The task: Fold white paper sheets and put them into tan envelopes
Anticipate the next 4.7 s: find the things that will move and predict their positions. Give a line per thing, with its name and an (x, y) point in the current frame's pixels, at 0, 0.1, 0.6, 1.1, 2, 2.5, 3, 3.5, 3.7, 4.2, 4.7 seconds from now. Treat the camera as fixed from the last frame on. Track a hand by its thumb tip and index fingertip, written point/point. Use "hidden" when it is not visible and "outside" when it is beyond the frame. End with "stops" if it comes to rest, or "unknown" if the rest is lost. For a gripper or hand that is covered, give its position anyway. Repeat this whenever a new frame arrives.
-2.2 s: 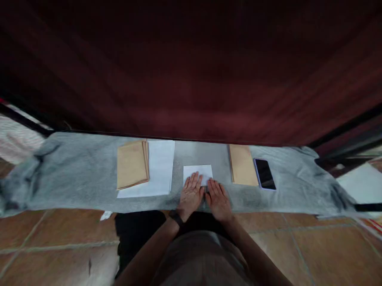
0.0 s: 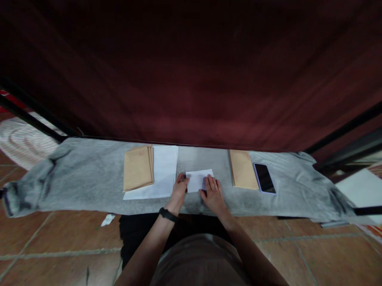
folded white paper sheet: (200, 180) (200, 181) (208, 171) (205, 174) (201, 178) stops
right hand: (202, 191)/(206, 179) (200, 192)/(205, 179) (212, 175)/(206, 172) unknown

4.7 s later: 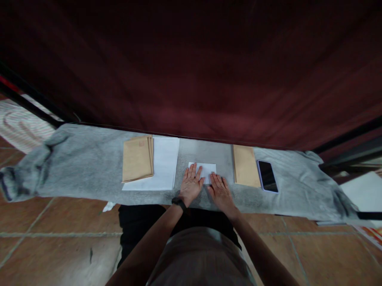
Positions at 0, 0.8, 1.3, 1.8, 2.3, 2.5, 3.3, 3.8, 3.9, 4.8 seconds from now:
left hand: (203, 179)/(201, 167) (204, 181)/(203, 168) (206, 181)/(202, 168) (207, 182)/(202, 168) (210, 182)/(212, 172) (215, 182)/(213, 171) (199, 176)/(196, 165) (205, 187)/(204, 173) (208, 192)/(207, 178) (193, 192)/(192, 178)
right hand: (209, 189)/(210, 176) (206, 183)/(204, 173) (206, 175)/(205, 167) (214, 182)/(213, 172) (215, 189)/(212, 179) (215, 189)/(212, 179) (214, 188)/(213, 178) (215, 188)/(212, 178) (215, 188)/(213, 178) (212, 193)/(212, 182)

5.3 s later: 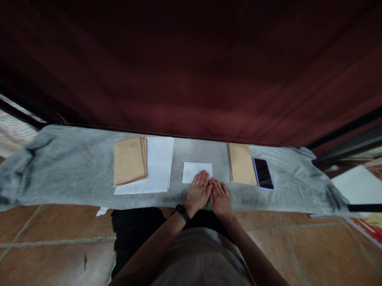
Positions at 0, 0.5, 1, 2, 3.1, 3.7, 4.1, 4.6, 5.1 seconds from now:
folded white paper sheet: (198, 173) (198, 173) (198, 173) (198, 173) (198, 175) (193, 165) (198, 173) stops
left hand: (209, 187)/(209, 174) (197, 179)/(195, 168) (196, 180)/(195, 168) (195, 177)/(192, 165) (198, 179)/(193, 167) unknown
right hand: (211, 193)/(209, 182) (207, 186)/(205, 177) (205, 177)/(205, 168) (209, 177)/(210, 167) (210, 173)/(210, 172) (209, 172)/(207, 166) (208, 176)/(207, 173) (209, 177)/(210, 167) (203, 186)/(200, 174)

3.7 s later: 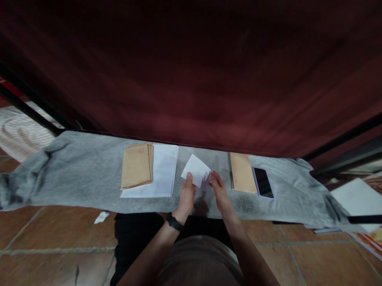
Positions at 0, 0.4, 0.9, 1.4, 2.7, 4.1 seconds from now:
folded white paper sheet: (196, 171) (201, 179) stops
right hand: (212, 178)/(209, 172) (210, 182)/(210, 180) (211, 184)/(212, 174) (205, 192)/(202, 180) (203, 186)/(202, 176) (203, 185)/(203, 175)

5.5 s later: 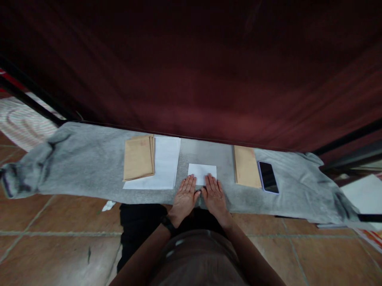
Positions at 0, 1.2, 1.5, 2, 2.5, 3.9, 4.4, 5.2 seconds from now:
left hand: (198, 192)/(197, 179) (199, 183)/(200, 171) (200, 181)/(200, 170) (202, 177)/(200, 166) (197, 178)/(194, 166) (204, 194)/(205, 179) (200, 195)/(199, 179) (207, 188)/(206, 175)
right hand: (204, 190)/(206, 178) (203, 180)/(203, 170) (205, 181)/(204, 170) (207, 179)/(206, 169) (210, 179)/(212, 168) (206, 189)/(204, 179) (210, 188)/(212, 176) (208, 194)/(208, 182)

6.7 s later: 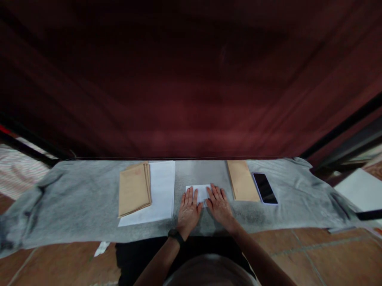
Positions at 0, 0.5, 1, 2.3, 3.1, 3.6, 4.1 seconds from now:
left hand: (199, 203)/(197, 190) (202, 218)/(202, 203) (199, 222)/(197, 205) (192, 207)/(192, 194) (191, 208)/(199, 201) (204, 207)/(204, 195) (201, 210)/(202, 197)
right hand: (207, 200)/(207, 189) (208, 200)/(207, 189) (207, 216)/(207, 201) (206, 191)/(204, 183) (212, 203)/(205, 200) (210, 208)/(205, 202) (210, 190)/(203, 186)

